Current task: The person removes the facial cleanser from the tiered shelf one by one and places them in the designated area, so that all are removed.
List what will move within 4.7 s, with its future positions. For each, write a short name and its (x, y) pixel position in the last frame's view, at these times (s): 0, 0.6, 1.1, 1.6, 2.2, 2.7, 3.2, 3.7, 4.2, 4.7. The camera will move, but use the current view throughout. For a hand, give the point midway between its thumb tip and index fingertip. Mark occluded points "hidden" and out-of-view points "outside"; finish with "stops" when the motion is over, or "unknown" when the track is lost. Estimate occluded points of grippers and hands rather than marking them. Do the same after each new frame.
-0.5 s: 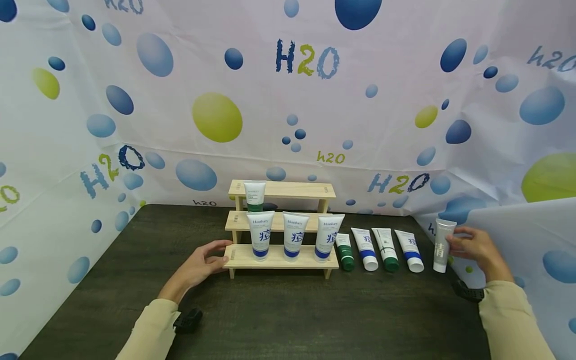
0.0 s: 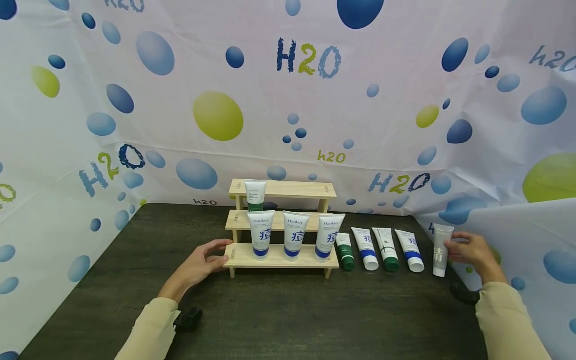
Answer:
small silver tube with white cap: (441, 250) (442, 253) (437, 258) stops
right hand: (450, 241) (451, 242) (444, 247) (440, 248) (438, 252) (437, 249) (440, 247) (434, 254) (433, 254) (437, 244)

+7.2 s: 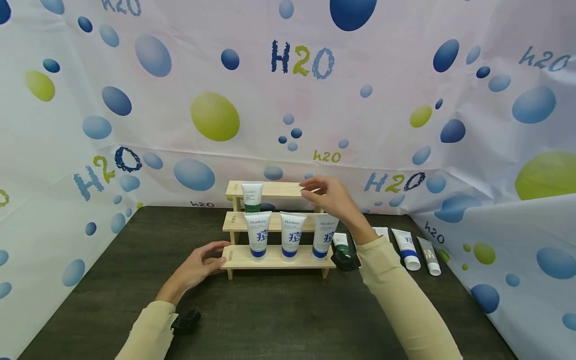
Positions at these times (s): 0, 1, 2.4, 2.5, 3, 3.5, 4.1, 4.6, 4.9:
white and green cleanser tube: (252, 200) (252, 200) (252, 200) (251, 200) (250, 197) (256, 182) (293, 168) (321, 184) (339, 196)
right hand: (300, 190) (275, 194) (254, 196) (254, 196) (252, 190) (258, 172) (295, 157) (324, 171) (344, 183)

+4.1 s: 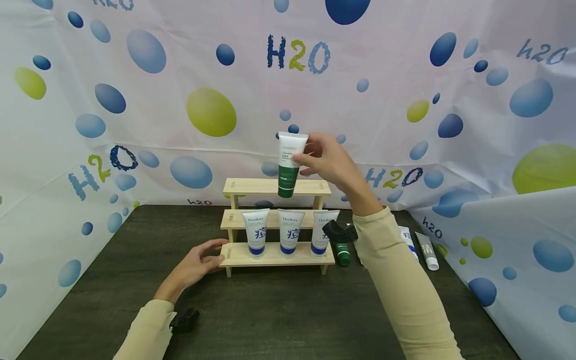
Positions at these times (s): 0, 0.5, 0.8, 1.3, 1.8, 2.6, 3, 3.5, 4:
white and green cleanser tube: (290, 165) (318, 181) (337, 192) (363, 212) (385, 229) (411, 255) (422, 266) (430, 276) (435, 284)
right hand: (292, 153) (321, 167) (342, 179) (367, 199) (388, 217) (416, 242) (426, 253) (434, 264) (437, 272)

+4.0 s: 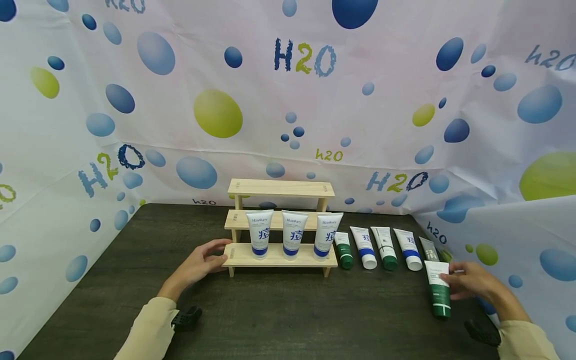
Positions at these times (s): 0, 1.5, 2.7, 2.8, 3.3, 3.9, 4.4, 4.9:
white and green cleanser tube: (439, 289) hidden hidden hidden (443, 301) stops

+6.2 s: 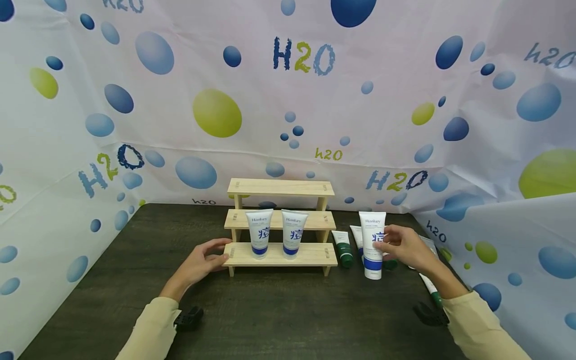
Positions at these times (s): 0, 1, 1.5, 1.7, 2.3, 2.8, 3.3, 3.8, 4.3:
white cleanser tube with blue band: (373, 245) (407, 280) (409, 293) (409, 298) (408, 299) (410, 300) (412, 295) stops
right hand: (376, 241) (409, 267) (408, 281) (409, 285) (409, 288) (413, 289) (404, 263) (355, 243) (323, 234)

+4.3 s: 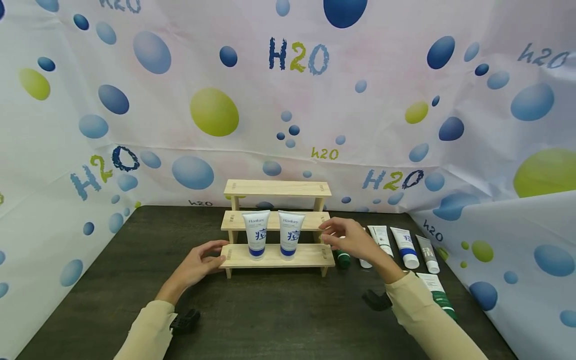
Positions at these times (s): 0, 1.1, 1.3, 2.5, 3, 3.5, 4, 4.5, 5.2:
white cleanser tube with blue band: (289, 235) (289, 235) (290, 235) (294, 237) (304, 236) (319, 237) (338, 241) (352, 248) (367, 262)
right hand: (320, 234) (290, 234) (288, 233) (293, 235) (305, 232) (320, 231) (340, 231) (354, 238) (370, 248)

